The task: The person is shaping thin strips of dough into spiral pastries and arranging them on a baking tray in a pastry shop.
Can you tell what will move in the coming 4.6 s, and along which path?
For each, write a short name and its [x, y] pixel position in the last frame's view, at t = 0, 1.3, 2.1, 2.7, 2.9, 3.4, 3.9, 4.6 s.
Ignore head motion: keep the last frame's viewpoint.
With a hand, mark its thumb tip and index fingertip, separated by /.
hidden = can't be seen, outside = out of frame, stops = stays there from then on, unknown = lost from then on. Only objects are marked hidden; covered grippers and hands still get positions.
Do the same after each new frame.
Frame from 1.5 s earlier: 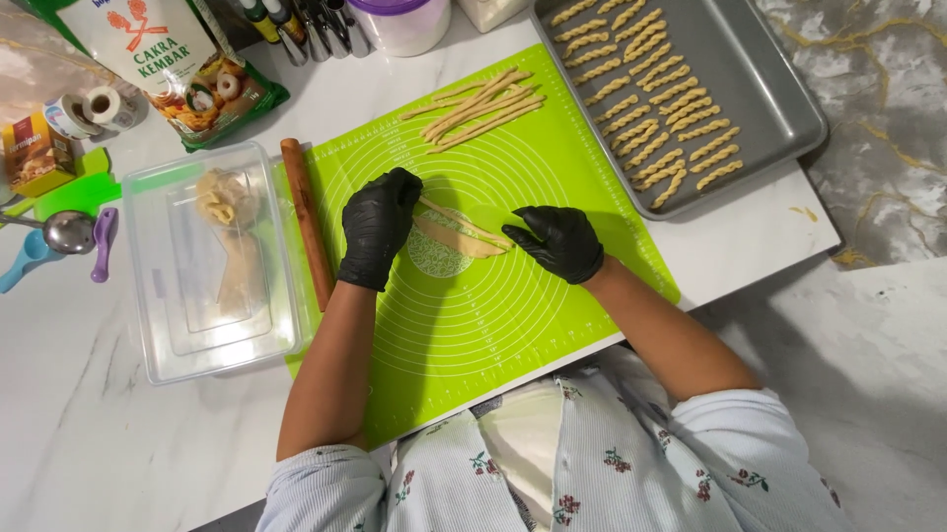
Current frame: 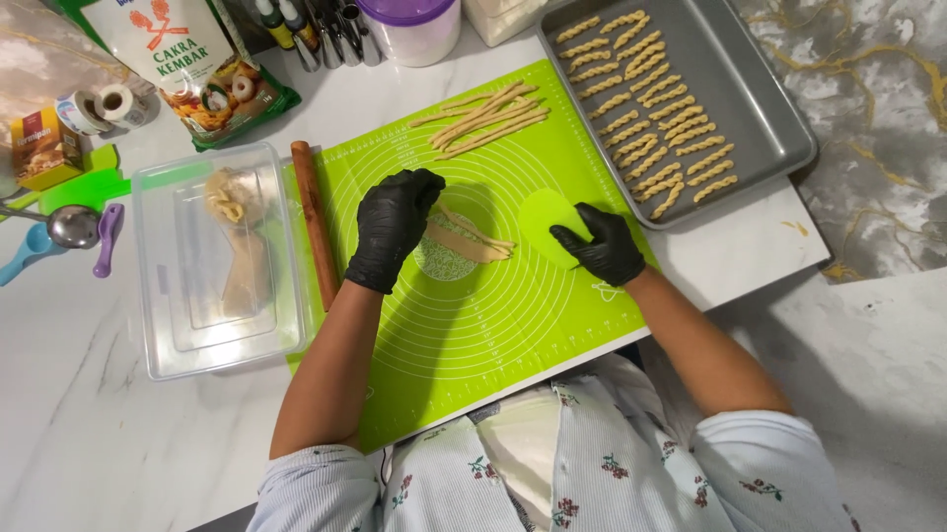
green plastic dough scraper: [549, 226] [536, 229] [470, 232] [453, 230] [448, 230] [464, 228] [463, 223] [422, 220]
pale dough strip: [463, 245] [463, 245] [449, 240] [442, 237] [431, 235] [448, 238] [455, 243] [433, 236]
left hand: [438, 193]/[439, 186] [416, 208]/[418, 196] [451, 272]/[461, 246] [450, 283]/[458, 255] [447, 274]/[446, 234] [447, 287]/[449, 249] stops
right hand: [554, 232]/[572, 210] [541, 232]/[556, 214] [475, 246]/[479, 230] [471, 248]/[469, 233] [467, 253]/[462, 234] [479, 240]/[483, 222] [479, 230]/[484, 213] [438, 233]/[438, 214]

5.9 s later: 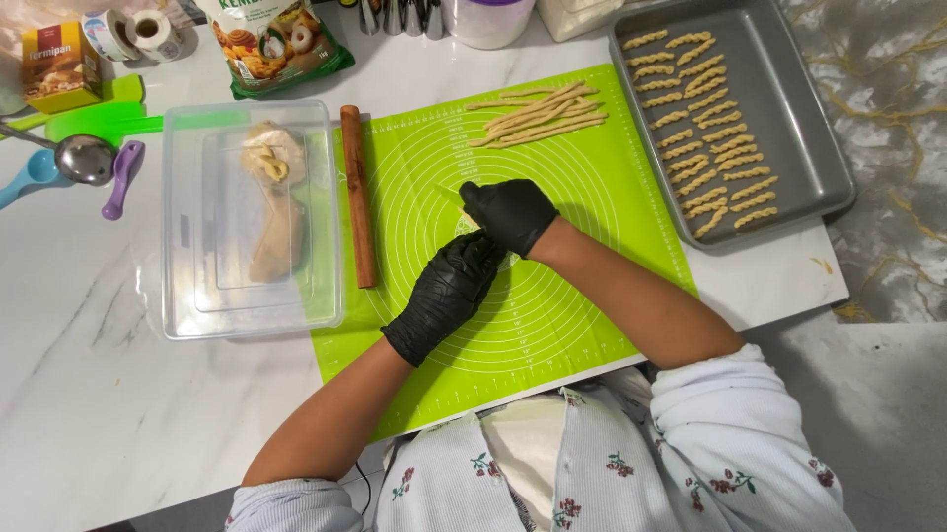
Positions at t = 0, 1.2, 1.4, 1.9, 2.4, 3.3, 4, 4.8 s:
green plastic dough scraper: [454, 199] [451, 192] [489, 217] [578, 180] [611, 150] [597, 165] [623, 146] [623, 142]
pale dough strip: [471, 223] [495, 233] [513, 239] [569, 234] stops
thin dough trimmings: hidden hidden hidden [519, 251] [517, 250] [270, 143] hidden hidden
left hand: [503, 274]/[495, 239] [491, 276]/[497, 247] [493, 276]/[502, 249] [484, 257]/[499, 231] [484, 242]/[496, 238] [276, 172]/[279, 162] [568, 218]/[565, 218] [601, 221]/[625, 177]
right hand: [466, 217]/[466, 194] [471, 209]/[466, 184] [509, 239]/[505, 214] [581, 188]/[594, 172] [606, 151]/[614, 148] [590, 167]/[601, 165] [626, 141]/[631, 140] [631, 145]/[637, 136]

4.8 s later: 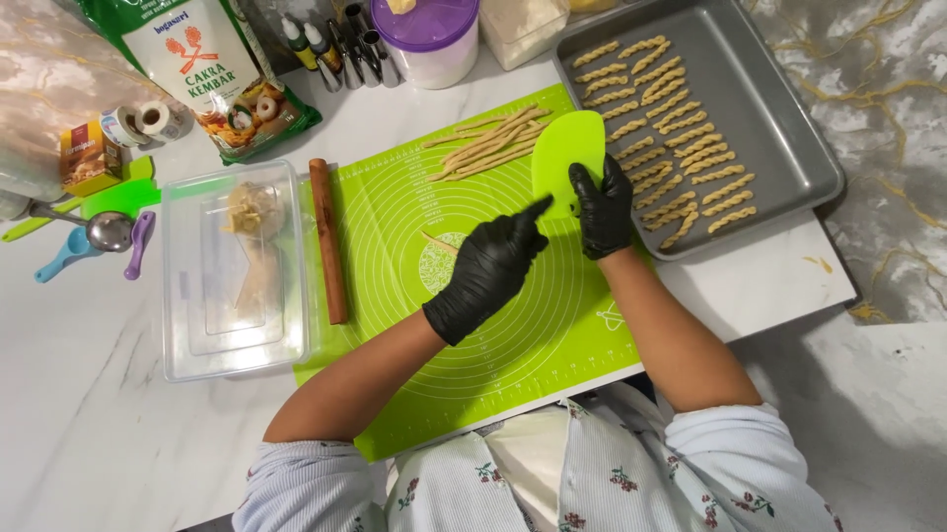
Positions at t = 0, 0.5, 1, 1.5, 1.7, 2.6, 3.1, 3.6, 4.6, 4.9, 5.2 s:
green plastic dough scraper: [567, 160] [425, 226] [219, 239] [224, 245] stops
pale dough strip: [447, 244] [453, 252] [457, 259] [430, 268] [425, 278] [465, 314] [485, 337] [479, 306] [467, 251] [470, 258] [480, 314]
left hand: [539, 242]/[548, 200] [409, 235]/[402, 211] [198, 263]/[202, 271] [401, 267]/[386, 211] [442, 271]/[449, 250] [479, 294]/[476, 281] [456, 358]/[460, 340] [521, 394]/[515, 333] [442, 273]/[443, 254] [425, 282]/[437, 263] [438, 337]/[446, 311]
right hand: [572, 163]/[579, 153] [469, 266]/[460, 223] [485, 283]/[489, 256] [466, 259]/[467, 251] [465, 257]/[459, 250] [497, 293]/[483, 288] [540, 313]/[526, 305] [508, 360]/[503, 318] [506, 214]/[497, 195] [516, 227]/[522, 222] [537, 300]/[529, 279]

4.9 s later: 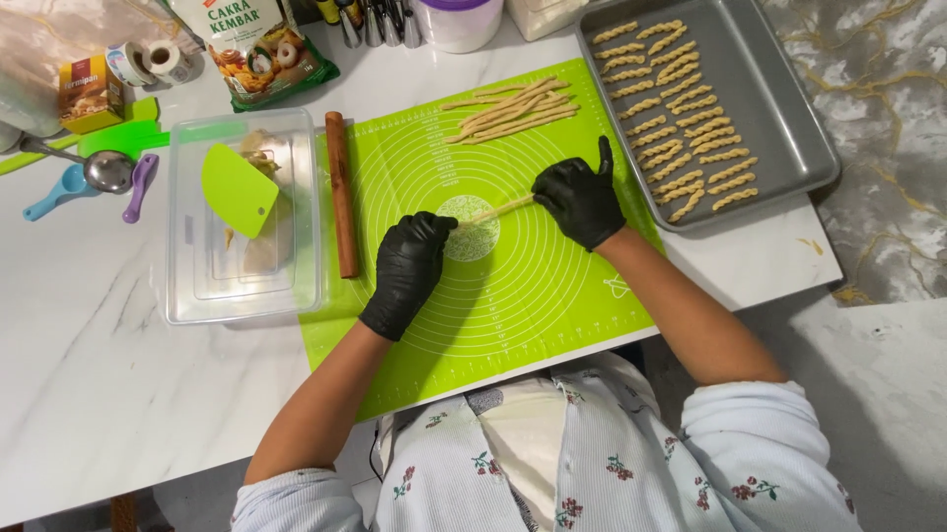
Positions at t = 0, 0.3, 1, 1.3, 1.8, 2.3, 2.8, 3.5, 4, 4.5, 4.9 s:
pale dough strip: [496, 211] [508, 263] [498, 233] [494, 220] [490, 223] [504, 244] [499, 251] [499, 249] [500, 246] [506, 245] [515, 245]
left hand: [439, 242]/[453, 223] [451, 295]/[462, 270] [514, 292]/[509, 234] [478, 248]/[475, 203] [434, 276]/[446, 256] [467, 323]/[474, 277] [514, 366]/[523, 306] [491, 322]/[504, 275] [509, 217]/[533, 187] [462, 237]/[478, 207] [459, 210]/[465, 198]
right hand: [532, 194]/[538, 189] [551, 264]/[544, 243] [504, 276]/[502, 221] [494, 234]/[486, 184] [532, 196]/[534, 192] [557, 222]/[539, 196] [503, 219]/[480, 193] [494, 221]/[469, 193] [490, 330]/[457, 308] [551, 321]/[516, 300] [568, 295]/[542, 292]

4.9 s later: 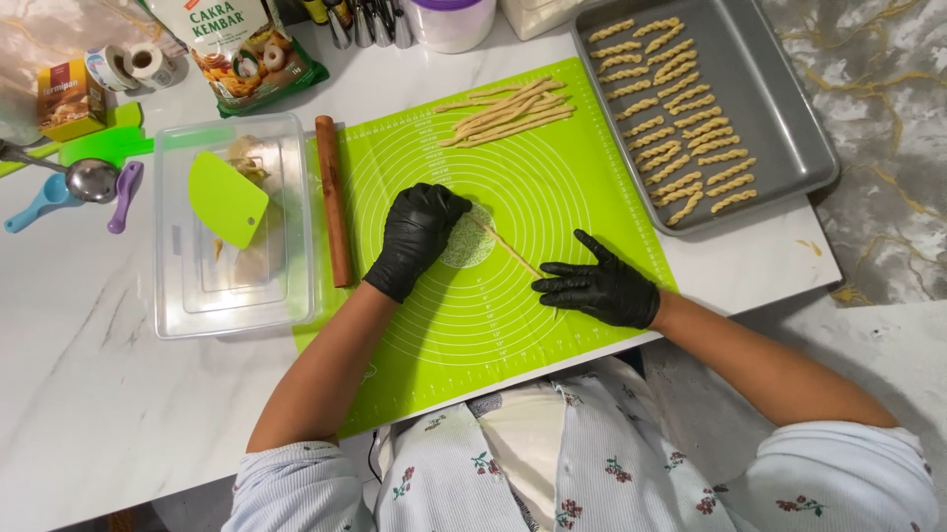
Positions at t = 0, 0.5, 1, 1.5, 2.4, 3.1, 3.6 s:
pale dough strip: [512, 253] [501, 247] [485, 215] [463, 185] stops
left hand: [454, 217]/[460, 204] [463, 230]/[474, 214] [470, 208]/[475, 198] [440, 180]/[443, 165] [440, 188]/[443, 175] [437, 186]/[438, 174] [431, 179]/[437, 183]
right hand: [565, 304]/[539, 302] [526, 254]/[522, 247] [485, 198]/[480, 181] [479, 189]/[474, 178] [484, 188]/[484, 179] stops

